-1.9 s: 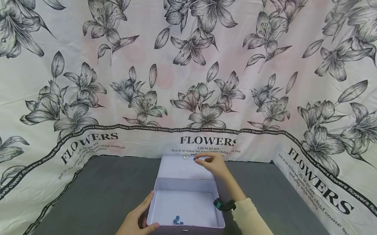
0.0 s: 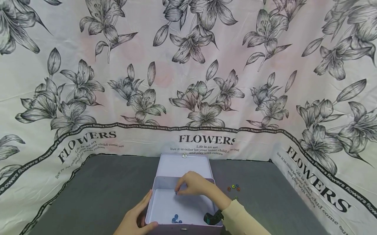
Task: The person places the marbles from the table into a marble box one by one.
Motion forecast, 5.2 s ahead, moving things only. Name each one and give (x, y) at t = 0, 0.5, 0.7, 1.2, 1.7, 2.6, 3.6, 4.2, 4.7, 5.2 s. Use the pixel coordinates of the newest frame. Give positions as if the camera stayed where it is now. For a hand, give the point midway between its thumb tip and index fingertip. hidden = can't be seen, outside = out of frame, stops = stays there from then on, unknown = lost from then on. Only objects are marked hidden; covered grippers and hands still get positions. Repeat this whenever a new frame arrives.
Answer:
blue marble: (176, 193) (175, 216) stops
red marble: (239, 189) (239, 189) hidden hidden hidden (238, 187) (239, 182) (224, 167) (204, 156) (189, 154)
right hand: (180, 192) (184, 179) (194, 171) (221, 170) (239, 179) (241, 187) (241, 181) (227, 166) (207, 156) (193, 155)

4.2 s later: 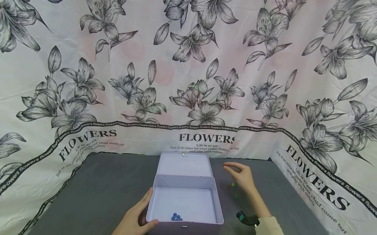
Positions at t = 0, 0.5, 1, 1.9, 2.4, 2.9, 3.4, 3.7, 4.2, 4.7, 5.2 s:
red marble: (224, 165) (204, 155) (189, 152) (173, 176) (174, 186) (176, 192) (182, 210) stops
right hand: (227, 165) (208, 154) (193, 153) (176, 177) (176, 187) (177, 191) (185, 172) (202, 161) (227, 163) (238, 177) (238, 183)

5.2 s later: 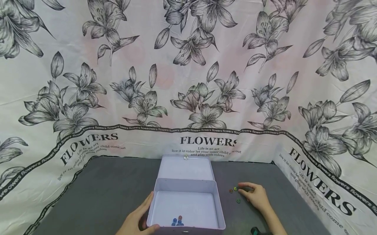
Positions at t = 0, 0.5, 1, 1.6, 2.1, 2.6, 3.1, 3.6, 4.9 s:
blue marble: (238, 187) (238, 187) (237, 182) (228, 169) (213, 161) (201, 157) (189, 157) (181, 163) (172, 192)
right hand: (241, 187) (240, 187) (239, 181) (230, 168) (216, 161) (205, 157) (193, 157) (184, 163) (176, 191)

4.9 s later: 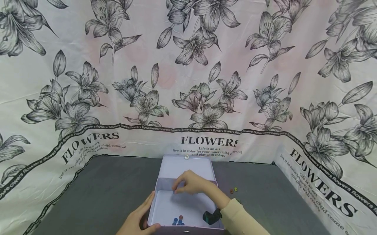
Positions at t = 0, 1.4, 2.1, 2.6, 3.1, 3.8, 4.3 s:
blue marble: (174, 192) (183, 220) stops
yellow-green marble: (236, 189) (236, 189) (236, 189) (236, 189) (234, 190) (233, 186) (228, 173)
right hand: (177, 191) (206, 170) (235, 181) (239, 188) (237, 189) (236, 185) (231, 173)

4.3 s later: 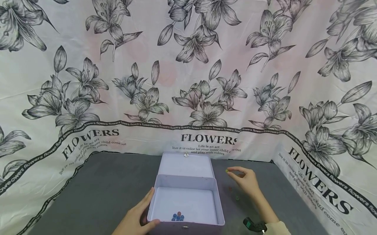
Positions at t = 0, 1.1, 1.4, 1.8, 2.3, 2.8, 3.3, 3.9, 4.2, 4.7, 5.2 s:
yellow-green marble: (227, 170) (202, 157) (196, 156) (187, 160) (181, 171) (179, 177) (179, 192) (181, 206) stops
right hand: (230, 170) (205, 156) (198, 155) (190, 160) (183, 171) (181, 178) (181, 192) (180, 190) (185, 178) (212, 168) (232, 178)

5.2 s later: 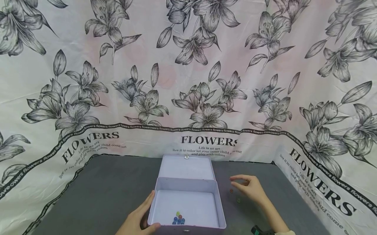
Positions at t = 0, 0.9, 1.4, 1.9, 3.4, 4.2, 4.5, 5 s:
green marble: (239, 200) (239, 200) (237, 197) (231, 187) (189, 163) (178, 180) (179, 182) (178, 194)
right hand: (233, 180) (240, 198) (239, 197) (233, 187) (191, 164) (181, 179) (181, 182) (180, 192)

